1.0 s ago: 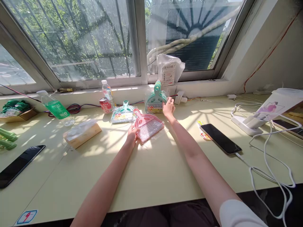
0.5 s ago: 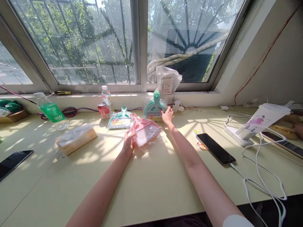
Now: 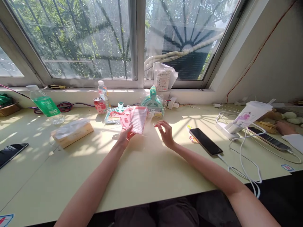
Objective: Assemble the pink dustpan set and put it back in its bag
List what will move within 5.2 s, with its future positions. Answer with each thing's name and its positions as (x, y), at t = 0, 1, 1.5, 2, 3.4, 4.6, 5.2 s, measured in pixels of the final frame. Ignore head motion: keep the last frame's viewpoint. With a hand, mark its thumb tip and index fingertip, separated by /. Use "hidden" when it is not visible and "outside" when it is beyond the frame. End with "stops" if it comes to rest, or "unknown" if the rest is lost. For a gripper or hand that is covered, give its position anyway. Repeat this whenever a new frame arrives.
pink dustpan: (134, 119) (151, 128) (155, 128) (154, 135) (158, 145) (142, 135) (144, 141)
pink hand brush: (133, 118) (151, 128) (155, 127) (154, 135) (158, 142) hidden (176, 141)
clear plastic bag: (138, 120) (142, 129) (117, 124) (106, 138) stops
left hand: (134, 125)/(135, 125) (150, 140)/(149, 128) (105, 126)/(96, 123) (146, 128)/(137, 122) (155, 133)/(143, 118) (132, 127)/(130, 119) (134, 131)/(132, 132)
right hand: (158, 124)/(155, 127) (161, 130)/(162, 128) (166, 128)/(167, 123) unknown

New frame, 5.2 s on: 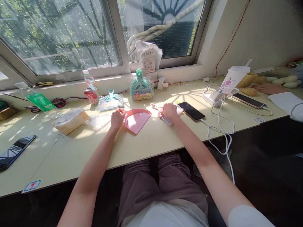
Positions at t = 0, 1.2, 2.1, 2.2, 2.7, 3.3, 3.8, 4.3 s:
pink dustpan: (136, 120) (152, 119) (152, 114) (147, 114) (140, 112) (141, 113) (141, 114) (139, 112)
pink hand brush: (164, 116) (152, 121) (150, 112) (146, 114) (138, 112) (139, 112) (140, 112) (137, 110)
colorful label card: (179, 108) (179, 108) (179, 108) (179, 108) (179, 108) (180, 109) (159, 108) (156, 110)
left hand: (125, 112)/(124, 113) (136, 118)/(140, 118) (138, 108)/(138, 104) (141, 108)/(145, 108) (135, 113)/(136, 110) stops
right hand: (162, 111)/(163, 110) (145, 117)/(146, 116) (147, 108)/(148, 107) (146, 107)/(147, 106) (165, 107)/(170, 103) (163, 108)/(166, 104) (160, 108)/(158, 102) (158, 112)/(159, 109)

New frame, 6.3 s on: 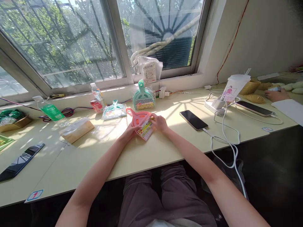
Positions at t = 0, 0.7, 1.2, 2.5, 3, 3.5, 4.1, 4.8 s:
pink dustpan: (142, 123) (139, 116) (140, 116) (142, 116) (144, 115) (146, 114) (144, 121) (140, 119)
pink hand brush: (139, 121) (137, 115) (137, 115) (140, 115) (142, 115) (143, 114) (142, 121) (138, 117)
clear plastic bag: (106, 132) (106, 132) (106, 132) (106, 132) (106, 132) (115, 132) (119, 132) (129, 123)
colorful label card: (146, 129) (146, 120) (145, 119) (147, 116) (149, 116) (150, 115) (148, 120) (143, 120)
left hand: (143, 127)/(143, 118) (142, 124)/(138, 113) (142, 123)/(136, 114) (127, 113)/(127, 112) (126, 129)/(132, 129) (125, 125)/(122, 127) (122, 120)/(119, 123) (137, 118)/(137, 115)
right hand: (150, 120)/(149, 118) (145, 122)/(145, 119) (145, 121)/(144, 118) (148, 119)/(148, 117) (150, 119)/(149, 116) (152, 118)/(151, 115) (150, 123)/(149, 120) (144, 124)/(143, 120)

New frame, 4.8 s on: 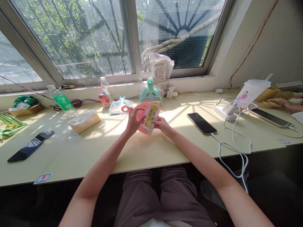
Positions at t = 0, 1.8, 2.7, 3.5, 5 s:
pink dustpan: (146, 117) (145, 111) (149, 108) (150, 108) (142, 117)
pink hand brush: (144, 114) (144, 110) (148, 107) (148, 106) (141, 115)
clear plastic bag: (137, 119) (127, 109) (149, 110) (150, 110) (142, 119)
left hand: (145, 115)/(144, 112) (111, 103)/(113, 103) (149, 119)/(147, 111) (150, 120)/(149, 111) (143, 114)/(150, 112)
right hand: (150, 121)/(150, 118) (151, 117)/(152, 114) (154, 115)/(155, 113) (154, 115)/(156, 113) (148, 123)/(148, 119)

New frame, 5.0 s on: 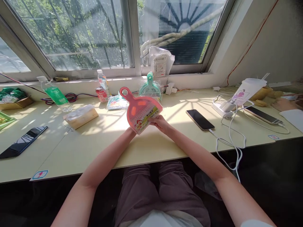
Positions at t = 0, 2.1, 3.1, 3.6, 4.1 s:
pink dustpan: (142, 112) (149, 109) (145, 110) (149, 108) (150, 108)
pink hand brush: (141, 110) (148, 108) (145, 108) (148, 107) (149, 106)
clear plastic bag: (143, 114) (150, 114) (146, 111) (149, 110) (150, 110)
colorful label card: (147, 118) (151, 114) (146, 114) (150, 113) (152, 112)
left hand: (143, 109)/(150, 108) (144, 115)/(145, 111) (140, 116)/(142, 116) (146, 116)/(147, 116) (148, 120)/(146, 123)
right hand: (149, 118)/(148, 115) (155, 114)/(154, 115) (158, 109)/(155, 108) (162, 106)/(159, 102) (164, 106)/(161, 101)

